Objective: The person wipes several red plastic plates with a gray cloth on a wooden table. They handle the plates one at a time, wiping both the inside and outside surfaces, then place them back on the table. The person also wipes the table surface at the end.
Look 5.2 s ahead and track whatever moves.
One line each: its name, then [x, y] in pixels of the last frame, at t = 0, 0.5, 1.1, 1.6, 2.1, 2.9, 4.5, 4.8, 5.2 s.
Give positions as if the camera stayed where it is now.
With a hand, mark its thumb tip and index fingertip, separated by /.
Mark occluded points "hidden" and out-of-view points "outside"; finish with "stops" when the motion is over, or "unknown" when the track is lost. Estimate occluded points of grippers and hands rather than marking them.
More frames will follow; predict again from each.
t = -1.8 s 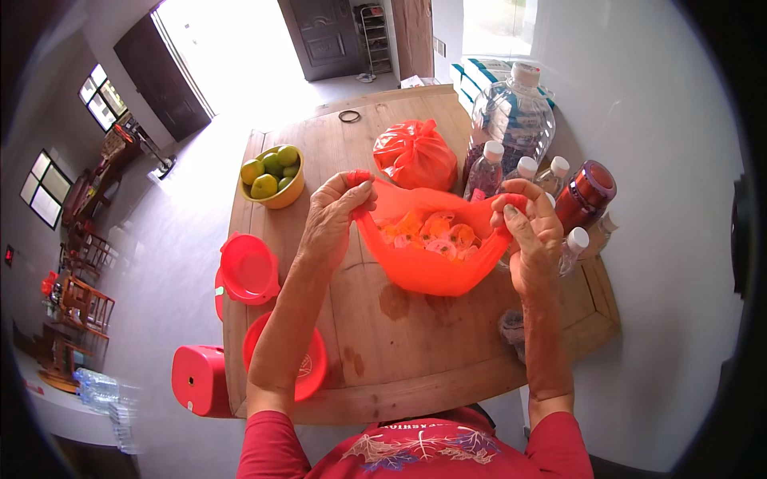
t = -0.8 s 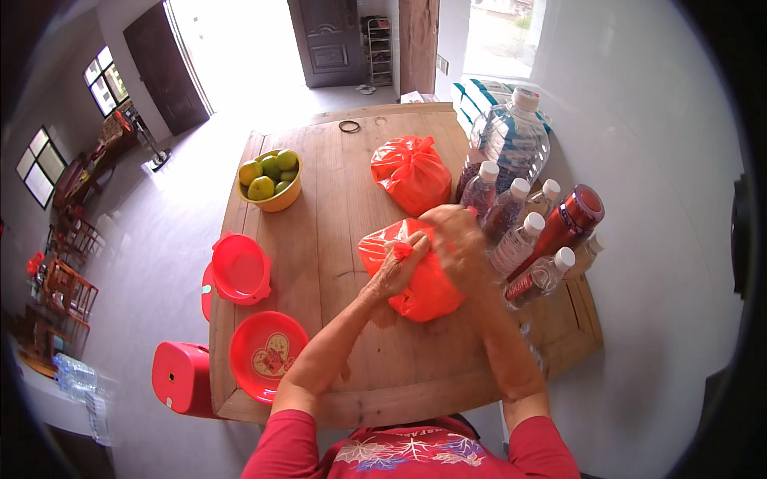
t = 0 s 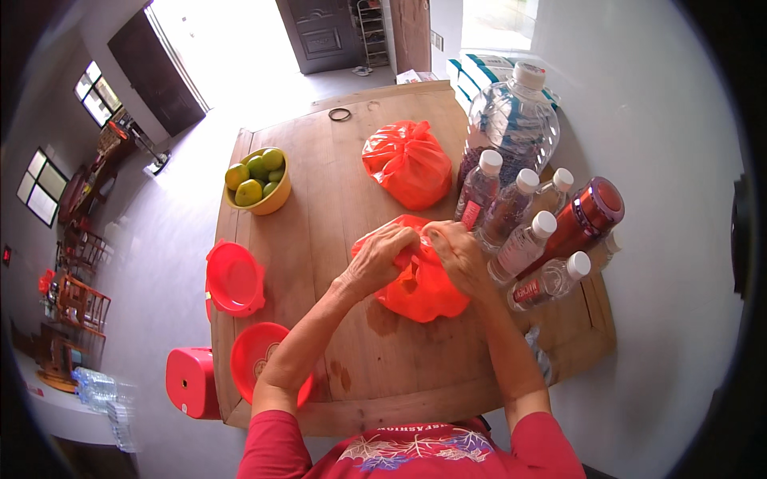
red plastic bag of fruit pieces: [415, 273] [424, 274] [412, 265] [431, 267] stops
gray cloth: [538, 354] [538, 354] [538, 354] [538, 354] [509, 354] [331, 287] outside outside [219, 443]
red plate with gold heart: [271, 365] [271, 365] [271, 365] [271, 365] [271, 365] [287, 359] [296, 455] [276, 439] [264, 425]
left hand: [416, 257]/[410, 248] [409, 248]/[400, 253] [385, 253]/[373, 256] [405, 248]/[388, 238] [357, 291]/[342, 266] [253, 372]/[254, 372] [344, 458]/[342, 444] [333, 458]/[329, 442] [279, 431]/[277, 413]
right hand: [432, 232]/[429, 236] [421, 233]/[411, 233] [456, 248]/[462, 244] [449, 292]/[471, 271] [513, 364]/[523, 339] [348, 283]/[349, 258] [305, 466]/[289, 457] outside [251, 397]/[248, 381]

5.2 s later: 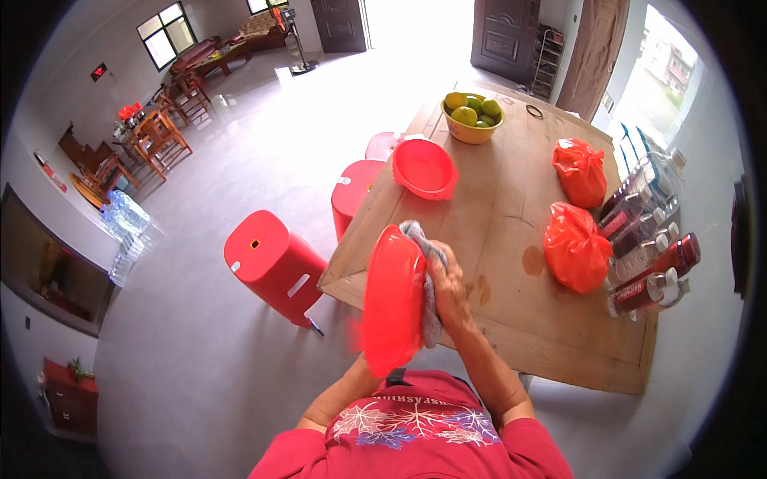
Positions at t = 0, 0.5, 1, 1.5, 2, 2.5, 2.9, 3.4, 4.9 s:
gray cloth: [423, 266] [425, 211] [371, 210] [397, 236] [359, 234] [528, 282] [442, 327] [513, 343] [415, 251]
red plate with gold heart: [393, 299] [394, 238] [404, 242] [383, 230] [392, 232] [414, 241] [487, 245] [513, 266] [510, 264]
red bowl with tab handles: [424, 169] [424, 169] [424, 169] [424, 169] [424, 169] [424, 169] [424, 169] [424, 169] [400, 243]
left hand: [423, 307]/[426, 290] [364, 234]/[366, 224] [358, 226]/[371, 222] [347, 222]/[358, 215] [342, 218]/[362, 215] [366, 222]/[375, 219] [436, 224]/[440, 225] [478, 240]/[474, 238] [376, 236]/[382, 230]
right hand: [430, 256]/[427, 243] [433, 242]/[439, 219] [369, 240]/[368, 213] [393, 270]/[401, 238] [361, 268]/[349, 242] [511, 294]/[522, 274] [455, 350]/[443, 341] [504, 366]/[509, 347] [392, 258]/[400, 238]

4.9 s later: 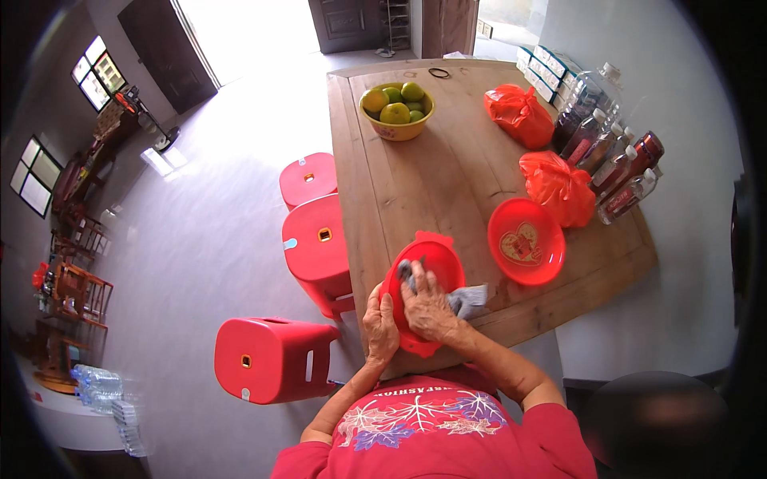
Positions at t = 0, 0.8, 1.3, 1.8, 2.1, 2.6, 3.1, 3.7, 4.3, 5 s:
gray cloth: [434, 285] [454, 271] [431, 265] [382, 290] [447, 304] [418, 364] [392, 318] [441, 299] [564, 275] [547, 337]
red plate with gold heart: [526, 242] [526, 242] [526, 242] [526, 242] [526, 242] [526, 242] [526, 242] [526, 242] [526, 242] [520, 301]
red bowl with tab handles: [425, 291] [420, 303] [424, 316] [426, 301] [411, 308] [425, 304] [417, 298] [419, 297] [414, 245] [423, 238]
left hand: [388, 295]/[384, 283] [388, 301]/[382, 287] [388, 307]/[385, 292] [373, 303]/[383, 296] [381, 302]/[376, 289] [390, 307]/[384, 293] [372, 302]/[375, 292] [388, 301]/[383, 291] [383, 259]/[374, 255] [404, 255]/[397, 249]
right hand: [409, 302]/[404, 278] [433, 278]/[433, 261] [438, 284]/[430, 264] [389, 321]/[381, 304] [450, 313]/[436, 301] [422, 357]/[413, 351] [395, 343]/[389, 323] [441, 327]/[436, 308] [564, 259]/[573, 256] [545, 294]/[545, 285]

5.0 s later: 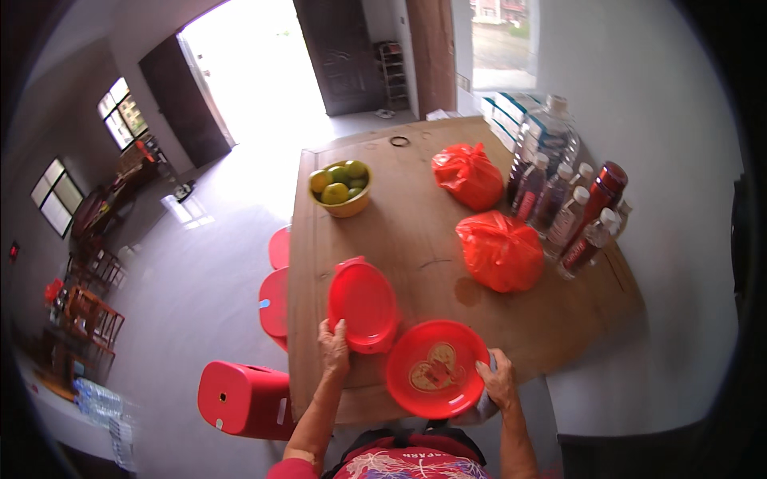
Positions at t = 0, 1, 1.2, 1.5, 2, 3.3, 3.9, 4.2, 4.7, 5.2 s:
gray cloth: [482, 405] outside outside hidden hidden hidden hidden hidden hidden hidden
red plate with gold heart: [437, 369] outside outside hidden hidden hidden hidden hidden hidden hidden
red bowl with tab handles: [363, 305] [465, 453] outside outside hidden hidden hidden hidden hidden hidden
left hand: [342, 320]/[339, 315] [437, 460]/[445, 442] outside outside unknown
right hand: [480, 361]/[484, 352] outside outside unknown

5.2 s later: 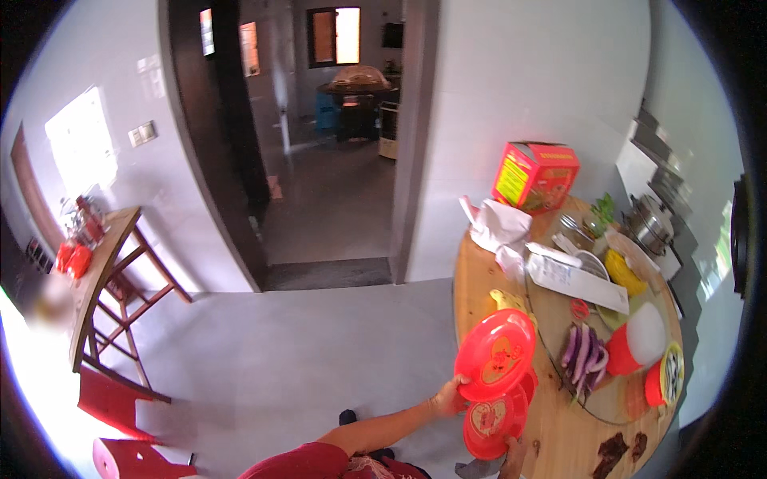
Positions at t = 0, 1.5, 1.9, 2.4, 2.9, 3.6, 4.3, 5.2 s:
gray cloth: [477, 468] [119, 306] [95, 319] [80, 321] [104, 291] [111, 288] [110, 279] [82, 319]
red plate with gold heart: [494, 422] [88, 310] [71, 321] [58, 319] [76, 281] [85, 285] stops
red bowl with tab handles: [518, 393] [86, 304] [71, 316] [61, 318] [48, 310] stops
red plate with gold heart: [495, 354] [58, 319] [47, 329] [47, 332] [48, 336] [64, 319] [49, 311] [68, 330]
left hand: [468, 379]/[482, 381] [75, 335]/[78, 323] [62, 343]/[64, 334] [60, 349]/[61, 340] [59, 355]/[60, 352] [70, 337]/[74, 335] [56, 333]/[58, 332] [68, 347]/[66, 352]
right hand: [505, 439]/[508, 424] [102, 294]/[102, 297] [83, 307]/[83, 309] [70, 303]/[71, 303] [94, 268]/[96, 271] [99, 267]/[102, 271] [106, 262]/[111, 262] [80, 316]/[79, 310]

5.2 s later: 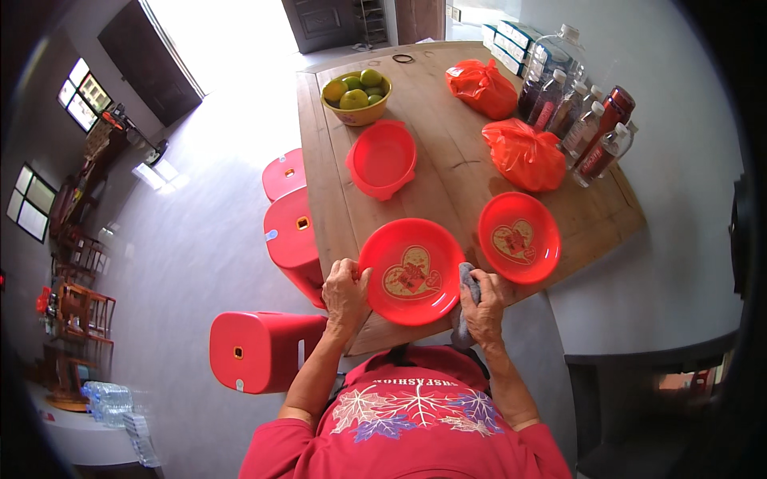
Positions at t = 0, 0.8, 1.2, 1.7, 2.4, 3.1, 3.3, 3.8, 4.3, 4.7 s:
gray cloth: [466, 299] [461, 296] [463, 301] [383, 252] [384, 266] [420, 196] [350, 216] [402, 205] [367, 233] [372, 288]
red plate with gold heart: [411, 271] [407, 264] [406, 262] [400, 253] [396, 252] [395, 265] [408, 266] [378, 257] [396, 255] [373, 259]
left hand: [369, 269]/[356, 269] [363, 253]/[351, 249] [364, 252]/[358, 254] [354, 254]/[356, 238] [339, 258]/[349, 243] [356, 263]/[351, 240] [353, 260]/[352, 242] [333, 263]/[332, 242] [340, 262]/[342, 243] [312, 264]/[317, 244]
right hand: [465, 287]/[475, 273] [458, 287]/[467, 273] [464, 286]/[472, 270] [382, 277]/[375, 250] [386, 295]/[377, 269] [419, 223]/[419, 189] [358, 254]/[338, 227] [408, 240]/[403, 209] [364, 260]/[362, 230] [395, 311]/[379, 293]

